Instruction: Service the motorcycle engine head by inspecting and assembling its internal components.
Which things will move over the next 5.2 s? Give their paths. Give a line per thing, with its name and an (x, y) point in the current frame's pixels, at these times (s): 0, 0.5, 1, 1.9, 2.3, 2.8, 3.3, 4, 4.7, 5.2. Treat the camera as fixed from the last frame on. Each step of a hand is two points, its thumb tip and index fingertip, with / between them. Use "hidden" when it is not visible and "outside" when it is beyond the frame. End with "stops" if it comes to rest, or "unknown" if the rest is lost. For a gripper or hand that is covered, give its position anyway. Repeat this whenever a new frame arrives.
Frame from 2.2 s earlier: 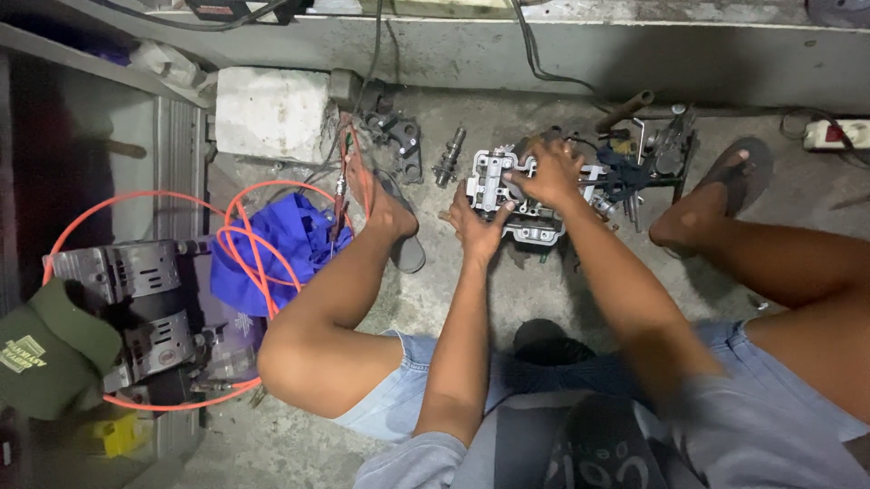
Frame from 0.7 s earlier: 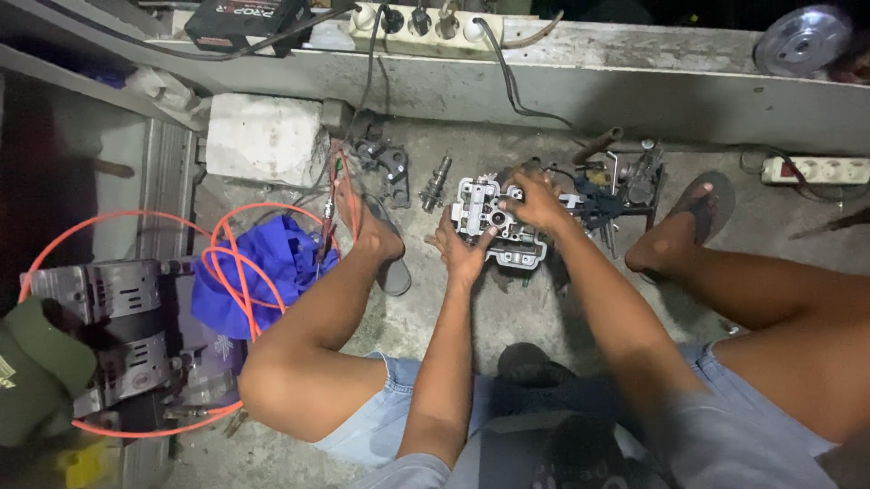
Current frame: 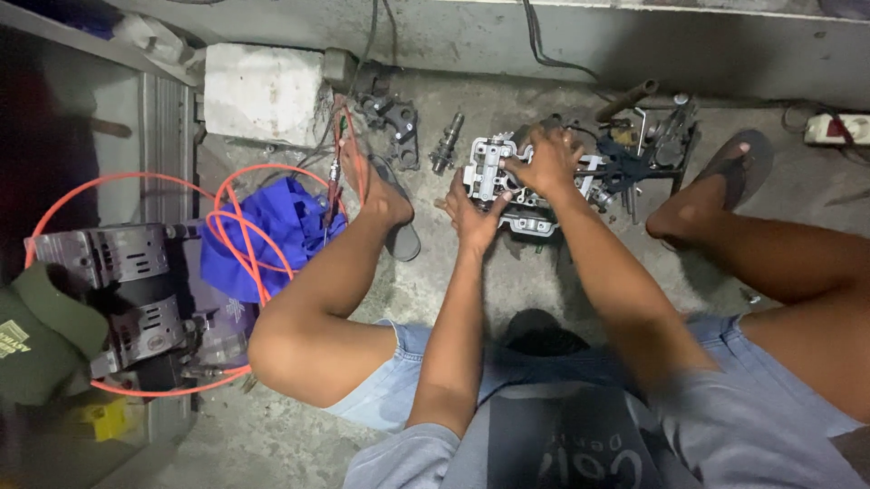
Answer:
small grey sandpaper piece: (519, 158) (537, 143) (593, 168) (580, 167) (572, 166) (501, 139) (538, 224) (541, 151) (539, 140) (523, 154)
left hand: (512, 196)/(459, 169) (511, 193)/(458, 168) (504, 191)/(455, 169) (509, 167)/(511, 162) (571, 164)/(568, 145) (479, 156)/(483, 140) (520, 223)/(518, 223) (473, 237)/(474, 240) (472, 246)/(473, 243) (481, 246)/(475, 235)
right hand: (505, 161)/(523, 152) (530, 143)/(531, 138) (602, 153)/(594, 165) (627, 156)/(647, 122) (597, 173)/(603, 146) (609, 134)/(602, 120) (552, 217)/(547, 212) (526, 178)/(517, 157) (530, 193)/(520, 143) (531, 201)/(518, 155)

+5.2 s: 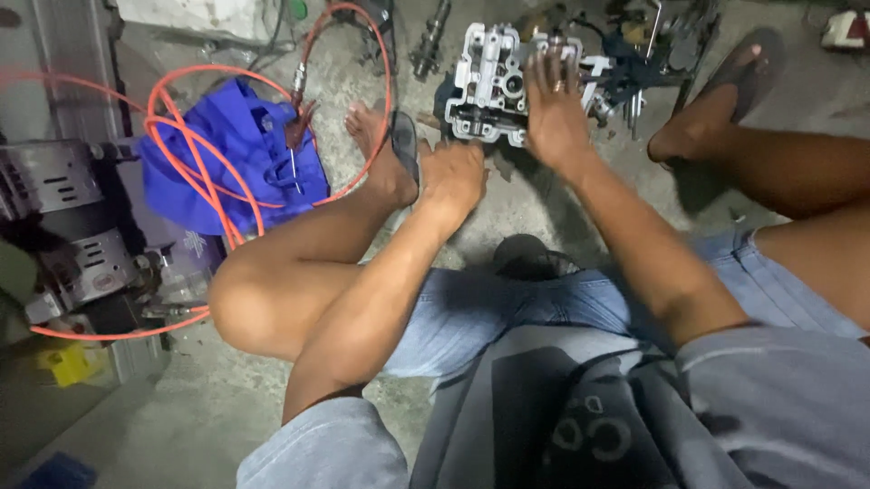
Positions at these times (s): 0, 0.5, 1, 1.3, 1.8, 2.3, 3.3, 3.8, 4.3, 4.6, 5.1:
small grey sandpaper piece: (534, 54) (524, 59) (526, 58) (528, 57) (531, 61) (535, 42) (542, 35) (582, 14) (536, 39) (522, 37) (529, 31)
left hand: (480, 169)/(473, 156) (478, 166)/(474, 155) (466, 168)/(469, 158) (477, 177)/(469, 161) (478, 178)/(467, 164) (465, 171)/(465, 170) (483, 165)/(485, 101) stops
right hand: (540, 114)/(529, 55) (531, 120)/(522, 62) (528, 126)/(529, 51) (538, 119)/(528, 57) (543, 58)/(561, 49) (527, 45)/(551, 39) (540, 40)/(551, 36) (588, 13)/(594, 13) (535, 51)/(543, 45) (524, 44)/(537, 37) (534, 41)/(547, 30)

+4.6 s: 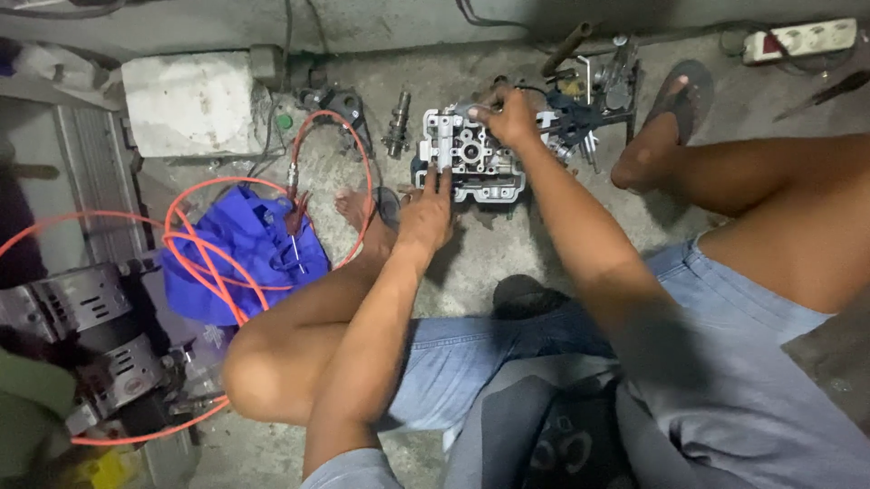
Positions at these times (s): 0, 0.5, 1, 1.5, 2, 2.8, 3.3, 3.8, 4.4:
small grey sandpaper piece: (470, 109) (474, 104) (480, 101) (467, 104) (466, 105) (419, 112) (419, 111) (407, 118) (409, 117)
left hand: (454, 224)/(445, 167) (450, 223)/(446, 168) (446, 229)/(445, 168) (444, 222)/(447, 168) (439, 216)/(448, 169) (445, 209)/(452, 174) (446, 189)/(447, 166) (442, 179)/(443, 163) (446, 194)/(449, 170)
right hand: (473, 114)/(483, 107) (480, 111)/(490, 100) (483, 113)/(490, 100) (467, 112)/(476, 102) (463, 113)/(471, 100) (426, 115)/(432, 107) (424, 114)/(447, 115) (422, 117)/(442, 116) (423, 117)/(440, 116)

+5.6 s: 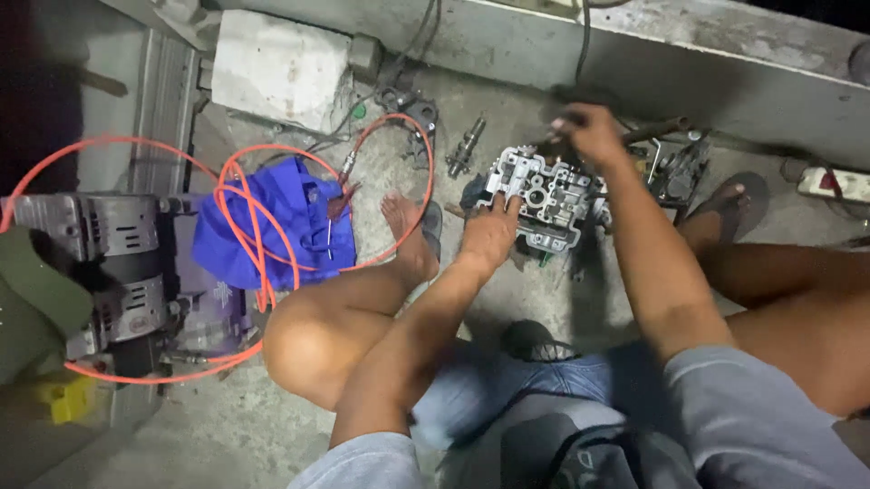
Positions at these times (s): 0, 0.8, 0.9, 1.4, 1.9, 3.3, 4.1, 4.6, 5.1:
silver engine cylinder head: (536, 200) (550, 193) (548, 198) (551, 200) (562, 199) (550, 195) (549, 196) stops
small grey sandpaper piece: (559, 117) (587, 197) (593, 190) (602, 212) (576, 275) hidden hidden hidden hidden
left hand: (505, 233)/(511, 204) (517, 245)/(518, 201) (516, 245)/(518, 201) (522, 250)/(525, 202) (533, 249)/(553, 222) (559, 255)/(587, 209) (567, 254)/(592, 209) (559, 246)/(588, 210) (557, 255)/(577, 215)
right hand: (562, 124)/(564, 114) (585, 201)/(597, 211) (591, 193)/(602, 201) (604, 216)/(611, 204) (601, 258)/(598, 253) (564, 257)/(566, 252) (580, 243)/(582, 237) (571, 238)/(578, 230) (570, 222)/(576, 222)

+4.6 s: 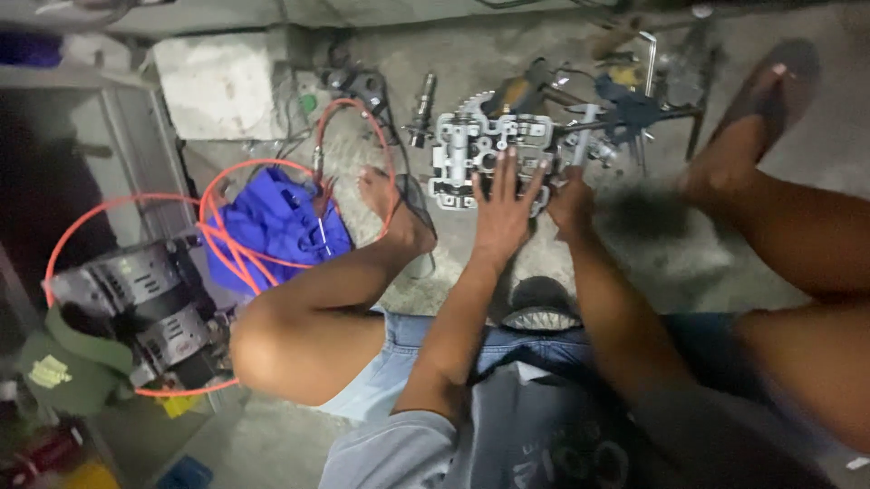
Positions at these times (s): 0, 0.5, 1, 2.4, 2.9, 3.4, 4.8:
silver engine cylinder head: (489, 162) (498, 161) (516, 170) (474, 137) (481, 133) stops
left hand: (528, 208)/(545, 164) (528, 218)/(533, 172) (547, 220)/(557, 187) (486, 161)/(486, 85) (486, 167)/(463, 93) (484, 176)/(449, 116) (522, 175)/(505, 124)
right hand: (552, 188)/(560, 177) (546, 171)/(554, 169) (594, 174)/(594, 178) (539, 216)/(537, 200) (547, 216)/(547, 205) (555, 205)/(551, 202) (560, 210)/(559, 207)

